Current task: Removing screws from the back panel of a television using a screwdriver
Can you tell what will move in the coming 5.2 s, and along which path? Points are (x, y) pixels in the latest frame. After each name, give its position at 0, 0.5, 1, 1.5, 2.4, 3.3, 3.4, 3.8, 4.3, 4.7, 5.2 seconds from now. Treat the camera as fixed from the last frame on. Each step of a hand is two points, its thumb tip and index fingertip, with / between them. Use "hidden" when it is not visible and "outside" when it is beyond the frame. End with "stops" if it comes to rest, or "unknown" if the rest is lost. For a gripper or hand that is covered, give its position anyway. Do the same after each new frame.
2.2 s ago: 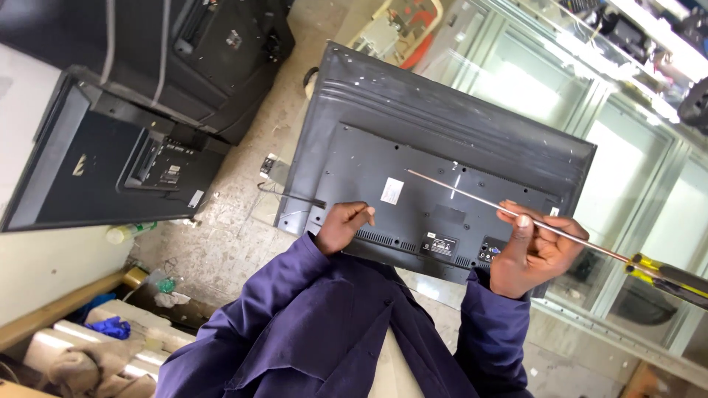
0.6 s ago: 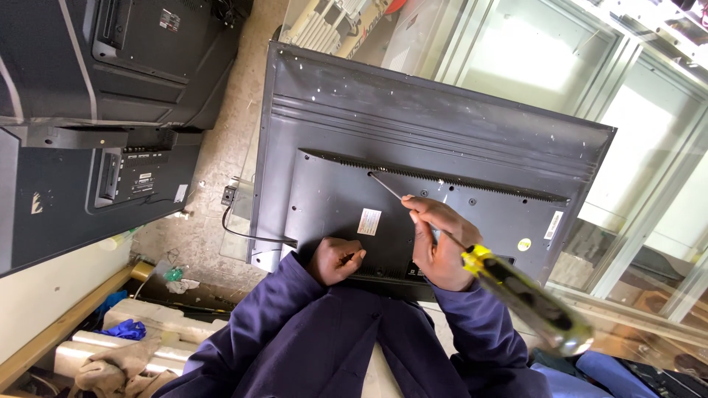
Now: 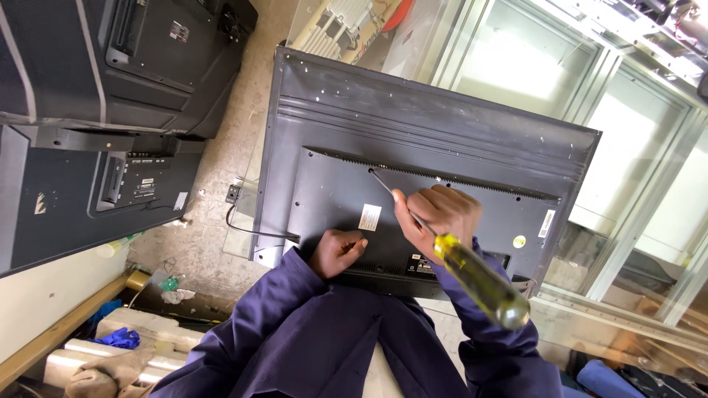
long screwdriver with yellow and black handle: (445, 245) (429, 205) (423, 202) (418, 203) (457, 295) (441, 311) (437, 317) (438, 189) outside outside outside
handful of small screws: hidden hidden hidden hidden hidden (324, 258) (325, 261) (326, 291) (345, 293) (361, 301) hidden
left hand: (365, 241)/(355, 254) (385, 186)/(381, 181) (383, 192)/(385, 187) (385, 197)/(379, 200) (361, 223)/(380, 208) (337, 240)/(346, 240) (336, 244)/(348, 241) (340, 295)/(358, 247) (355, 296)/(373, 251) (372, 307)/(396, 261) (398, 284)/(405, 272)
right hand: (393, 191)/(422, 224) (377, 196)/(393, 195) (386, 197)/(408, 212) (382, 222)/(405, 213) (484, 331)/(471, 270) (497, 332)/(470, 272) (496, 339)/(465, 275) (408, 212)/(399, 207) (548, 362)/(568, 364) (534, 372)/(546, 374) (570, 376)/(583, 378)

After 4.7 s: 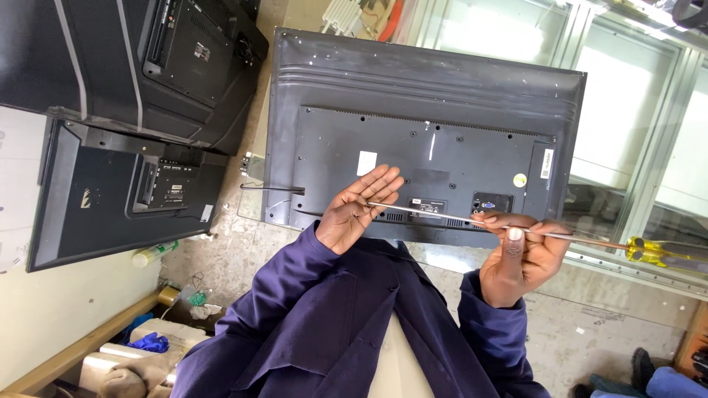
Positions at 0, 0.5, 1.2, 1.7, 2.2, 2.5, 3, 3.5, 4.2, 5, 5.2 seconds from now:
long screwdriver with yellow and black handle: (629, 249) (670, 259) (654, 190) (672, 135) (606, 130) (576, 131) (528, 128) (494, 143) (494, 111) (509, 100) (574, 85)
left hand: (368, 215)/(386, 169) (394, 204)/(400, 193) (412, 187)/(415, 184) (415, 176)/(412, 195) (420, 180)/(413, 198) (420, 178)/(413, 197) (419, 178)/(412, 198) (456, 137)/(449, 123) (458, 121)/(459, 117) (464, 122)/(465, 115) (435, 139)/(437, 136)
right hand: (521, 229)/(535, 231) (561, 234)/(576, 237) (557, 182)/(567, 189) (563, 123)/(581, 129) (523, 111)/(536, 114) (507, 112)/(518, 113) (493, 107)/(498, 115) (476, 107)/(495, 125) (479, 101)/(489, 110) (602, 82)/(554, 68) (602, 74)/(576, 59)

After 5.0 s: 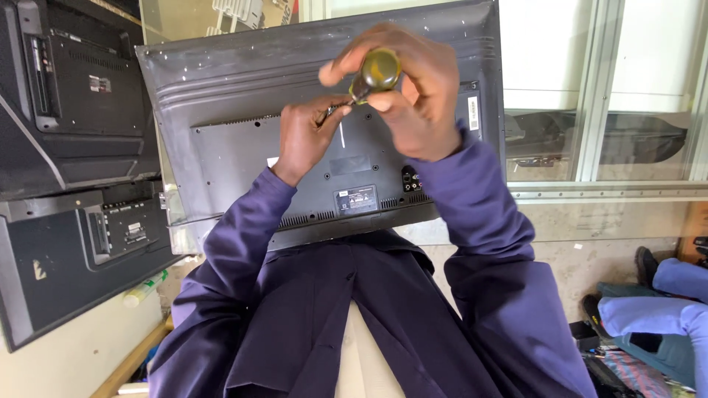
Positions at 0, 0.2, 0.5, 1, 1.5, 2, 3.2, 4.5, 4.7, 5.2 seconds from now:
long screwdriver with yellow and black handle: (360, 91) (368, 88) (368, 93) (368, 108) (381, 101) (417, 75) (398, 183) (322, 173) (253, 158) (200, 158)
handful of small screws: hidden hidden (272, 214) (262, 253) (245, 254) (233, 235) hidden hidden hidden hidden
left hand: (349, 110)/(350, 101) (323, 139)/(324, 135) (279, 191)/(276, 191) (272, 240)/(268, 222) (241, 234)/(252, 222) (240, 232)/(246, 218) (223, 249)/(236, 228) (235, 231)/(238, 218) (222, 236)/(233, 238) (215, 241)/(224, 245)
right hand: (377, 88)/(346, 69) (376, 76)/(372, 48) (406, 87)/(357, 87) (429, 77)/(416, 56) (438, 92)/(435, 55) (361, 92)/(363, 95) (330, 200)/(339, 199) (258, 197)/(260, 194) (207, 187)/(206, 186) (170, 186)/(171, 185)

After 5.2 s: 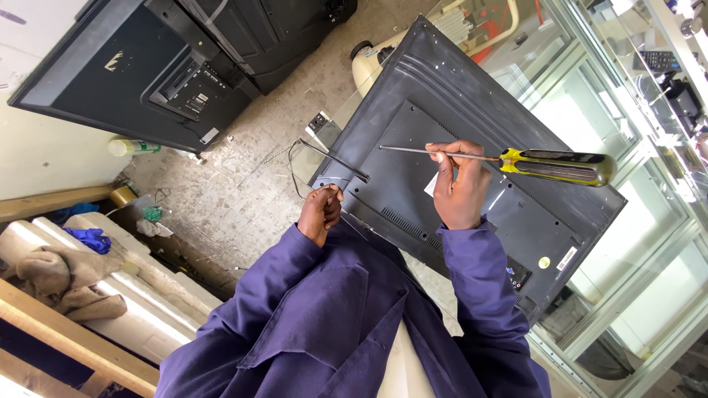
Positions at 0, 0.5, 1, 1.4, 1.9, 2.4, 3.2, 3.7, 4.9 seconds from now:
long screwdriver with yellow and black handle: (503, 160) (475, 148) (453, 156) (452, 135) (447, 149) (446, 136) (474, 155) (488, 158) (609, 352)
handful of small screws: hidden hidden hidden hidden hidden hidden hidden (363, 186) (392, 196)
left hand: (337, 189)/(342, 198) (338, 189)/(343, 197) (375, 160)/(375, 164) (408, 146)/(408, 142) (413, 151)/(406, 155) (415, 147)/(408, 137) (347, 141)/(355, 139) (359, 187)/(380, 159) (392, 208)/(419, 173)
right hand: (440, 150)/(445, 150) (425, 146)/(423, 146) (409, 137)/(425, 164) (413, 145)/(417, 133) (412, 142)/(427, 156) (404, 147)/(428, 139) (497, 180)/(473, 150) (507, 143)/(508, 134) (538, 299)/(554, 310)

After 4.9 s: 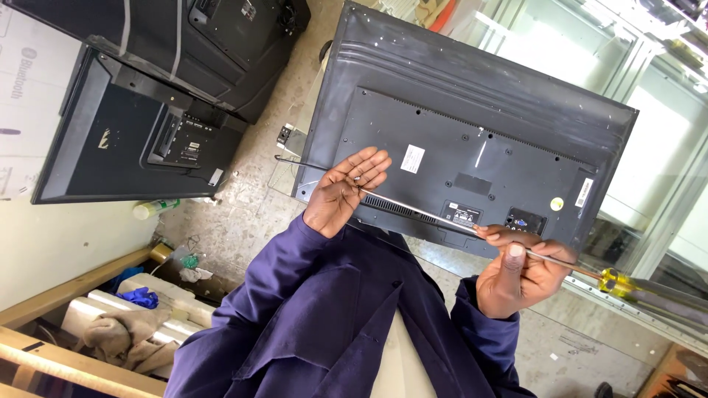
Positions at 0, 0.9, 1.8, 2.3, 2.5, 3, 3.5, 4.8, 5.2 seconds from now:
long screwdriver with yellow and black handle: (603, 279) (649, 312) (668, 324) (568, 285) (550, 276) (510, 273) (477, 287) (481, 280) (494, 295)
left hand: (358, 194)/(375, 151) (396, 206)/(402, 204) (389, 188)/(404, 196) (379, 195)/(388, 208) (379, 196)/(387, 209) (378, 196)/(388, 209) (400, 219)/(408, 214) (441, 239)/(445, 235) (440, 240)/(449, 238)
right hand: (517, 243)/(537, 250) (567, 271)/(577, 279) (566, 268)/(580, 275) (503, 244)/(516, 248) (490, 240)/(502, 243) (465, 242)/(473, 240) (448, 235)/(466, 260) (439, 255)/(459, 249) (512, 316)/(497, 311)

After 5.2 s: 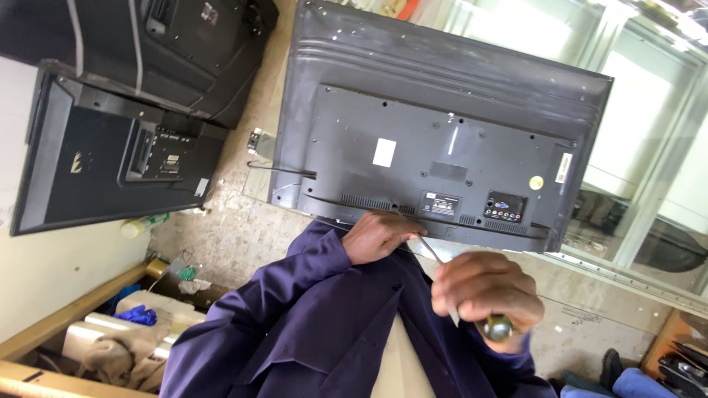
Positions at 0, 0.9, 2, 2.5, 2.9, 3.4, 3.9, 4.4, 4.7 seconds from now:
long screwdriver with yellow and black handle: (465, 290) (478, 280) (622, 350) (658, 397) (690, 365) (695, 350) (670, 337) (693, 333) (707, 312)
left hand: (414, 235)/(424, 232) (379, 204)/(396, 179) (387, 200)/(405, 183) (430, 229)/(433, 223) (457, 244)/(460, 245) (472, 260)/(474, 254) (486, 257)/(485, 247) (479, 247)/(482, 239) (468, 233)/(465, 228)
right hand: (470, 316)/(459, 310) (457, 306)/(455, 274) (554, 305)/(570, 316) (599, 350)/(609, 362) (636, 333)/(643, 344) (647, 323)/(644, 328) (630, 316)/(625, 317) (651, 308)/(647, 308) (662, 288)/(658, 288)

